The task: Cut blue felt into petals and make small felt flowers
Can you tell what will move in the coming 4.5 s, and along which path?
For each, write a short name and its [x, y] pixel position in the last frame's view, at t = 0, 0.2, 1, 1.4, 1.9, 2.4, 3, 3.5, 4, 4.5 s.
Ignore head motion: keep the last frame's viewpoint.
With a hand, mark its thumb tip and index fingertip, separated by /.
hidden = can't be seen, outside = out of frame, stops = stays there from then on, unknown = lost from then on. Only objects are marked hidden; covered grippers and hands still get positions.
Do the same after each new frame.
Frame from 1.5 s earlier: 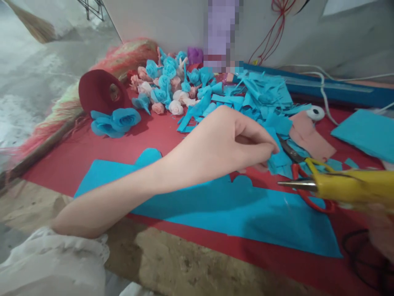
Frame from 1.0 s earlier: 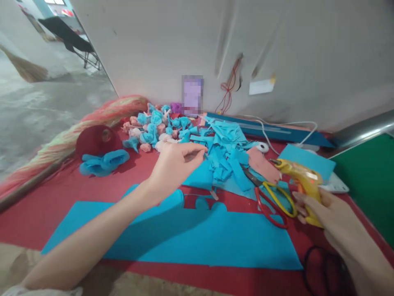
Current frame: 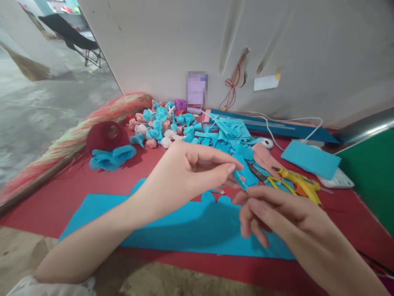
rolled blue felt bud on a wire stem: [240, 180] [238, 176] [246, 177] [246, 178] [248, 179] stops
left hand: [236, 168]/[244, 174] [234, 165]/[243, 169] [242, 183]/[256, 169] [243, 187]/[257, 171] [245, 186]/[255, 172] [248, 183]/[252, 173] [245, 178]/[254, 172] [250, 183]/[252, 173] [252, 188]/[252, 172] [254, 191]/[253, 172]
right hand: [244, 202]/[235, 213] [243, 193]/[239, 206] [254, 199]/[247, 219] [252, 199]/[244, 218] [254, 203]/[244, 221] [254, 205]/[246, 221] [256, 210]/[238, 223] [254, 205]/[247, 227] [253, 203]/[246, 222] [255, 203]/[249, 224]

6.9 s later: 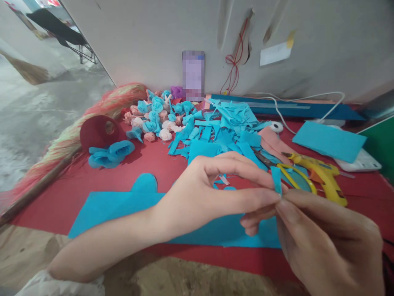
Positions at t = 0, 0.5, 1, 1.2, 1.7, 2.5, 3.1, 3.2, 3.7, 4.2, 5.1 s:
rolled blue felt bud on a wire stem: [277, 181] [278, 181] [277, 179] [275, 178] [286, 170] [274, 172] [268, 181] [267, 181] [267, 176] [289, 161] [273, 186]
left hand: [281, 201]/[285, 206] [279, 197]/[283, 204] [278, 192]/[281, 210] [276, 191]/[279, 208] [274, 177]/[282, 180] [270, 179]/[275, 180] [271, 176]/[271, 184] [271, 174]/[270, 183] [262, 172]/[260, 184] [240, 154]/[242, 169] [260, 184]/[280, 185]

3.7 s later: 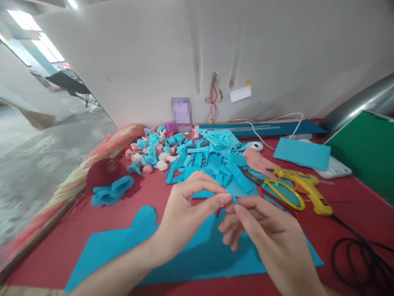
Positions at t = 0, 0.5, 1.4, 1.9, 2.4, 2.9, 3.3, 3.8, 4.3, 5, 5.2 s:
rolled blue felt bud on a wire stem: [233, 198] [246, 185] [236, 206] [233, 209] [237, 195] [239, 189] [207, 223] stops
left hand: [230, 196]/[229, 206] [214, 183]/[216, 195] [229, 206]/[238, 205] [224, 198]/[229, 208] [199, 171]/[205, 185] [200, 192]/[199, 201] [171, 192]/[175, 190] [171, 195]/[172, 193] [170, 196]/[170, 193] [171, 196]/[171, 191] [167, 194]/[169, 194]
right hand: [233, 205]/[229, 217] [246, 191]/[240, 205] [236, 211]/[230, 232] [232, 213]/[229, 237] [239, 202]/[234, 222] [239, 195]/[238, 213] [210, 226]/[211, 242] stops

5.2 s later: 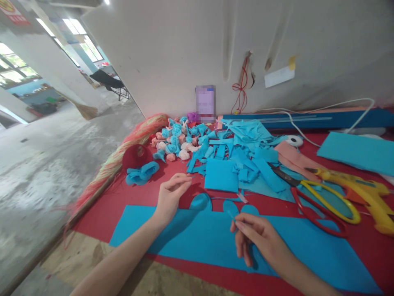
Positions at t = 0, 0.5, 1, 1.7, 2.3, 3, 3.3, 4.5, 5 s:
rolled blue felt bud on a wire stem: [231, 215] [231, 215] [231, 214] [231, 214] [231, 214] [231, 214] [232, 212] hidden [242, 185]
left hand: [190, 182]/[192, 182] [183, 178]/[189, 178] [188, 181]/[190, 181] [191, 183]/[187, 186] [191, 183]/[188, 184] [187, 181]/[187, 182] [189, 181]/[191, 182] [231, 215]/[239, 212] [233, 219]/[242, 214]

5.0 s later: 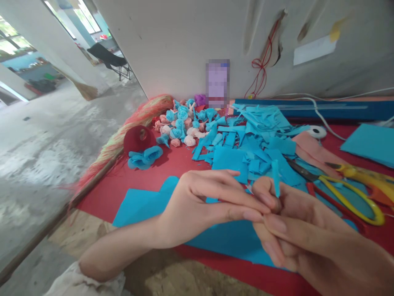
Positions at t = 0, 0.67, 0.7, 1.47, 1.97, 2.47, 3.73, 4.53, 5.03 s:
rolled blue felt bud on a wire stem: [276, 178] [279, 162] [280, 161] [248, 165] [244, 178] [243, 188] [243, 194] [253, 202] [251, 201]
left hand: [263, 220]/[280, 216] [252, 200]/[269, 204] [253, 201]/[269, 206] [201, 152]/[200, 152] [243, 193]/[252, 189] [247, 201]/[254, 197] [248, 209]/[252, 186] [246, 202]/[252, 208] [238, 198]/[249, 208]
right hand: [259, 216]/[265, 216] [274, 181]/[267, 189] [276, 180]/[270, 188] [248, 168]/[247, 166] [245, 187]/[241, 187] [249, 198]/[245, 203] [249, 213]/[252, 227] [249, 218]/[265, 227] [245, 216]/[261, 226]

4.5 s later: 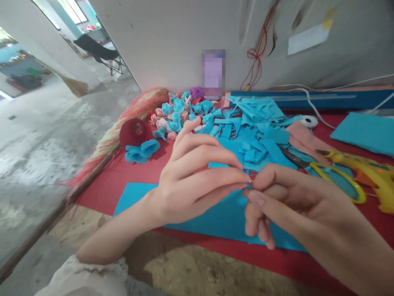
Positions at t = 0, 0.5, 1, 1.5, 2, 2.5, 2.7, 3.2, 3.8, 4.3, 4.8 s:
rolled blue felt bud on a wire stem: [247, 180] [246, 180] [250, 176] [247, 179] [243, 177] [267, 184] [250, 177] [233, 166] [232, 165] [320, 116] [265, 179]
left hand: [241, 181]/[247, 185] [234, 178]/[244, 185] [238, 174]/[237, 179] [238, 175]/[236, 185] [227, 170]/[230, 183] [204, 135]/[202, 144] [234, 171]/[244, 160] [236, 176]/[247, 175] [240, 175]/[247, 177] [234, 164]/[235, 172] [235, 188]/[239, 187]
right hand: [244, 195]/[259, 203] [240, 195]/[255, 203] [246, 189]/[261, 205] [242, 190]/[246, 200] [241, 190]/[254, 206] [251, 186]/[259, 189] [244, 183]/[248, 186] [241, 184]/[234, 188] [242, 185]/[236, 189] [312, 151]/[300, 156] [272, 189]/[264, 196]

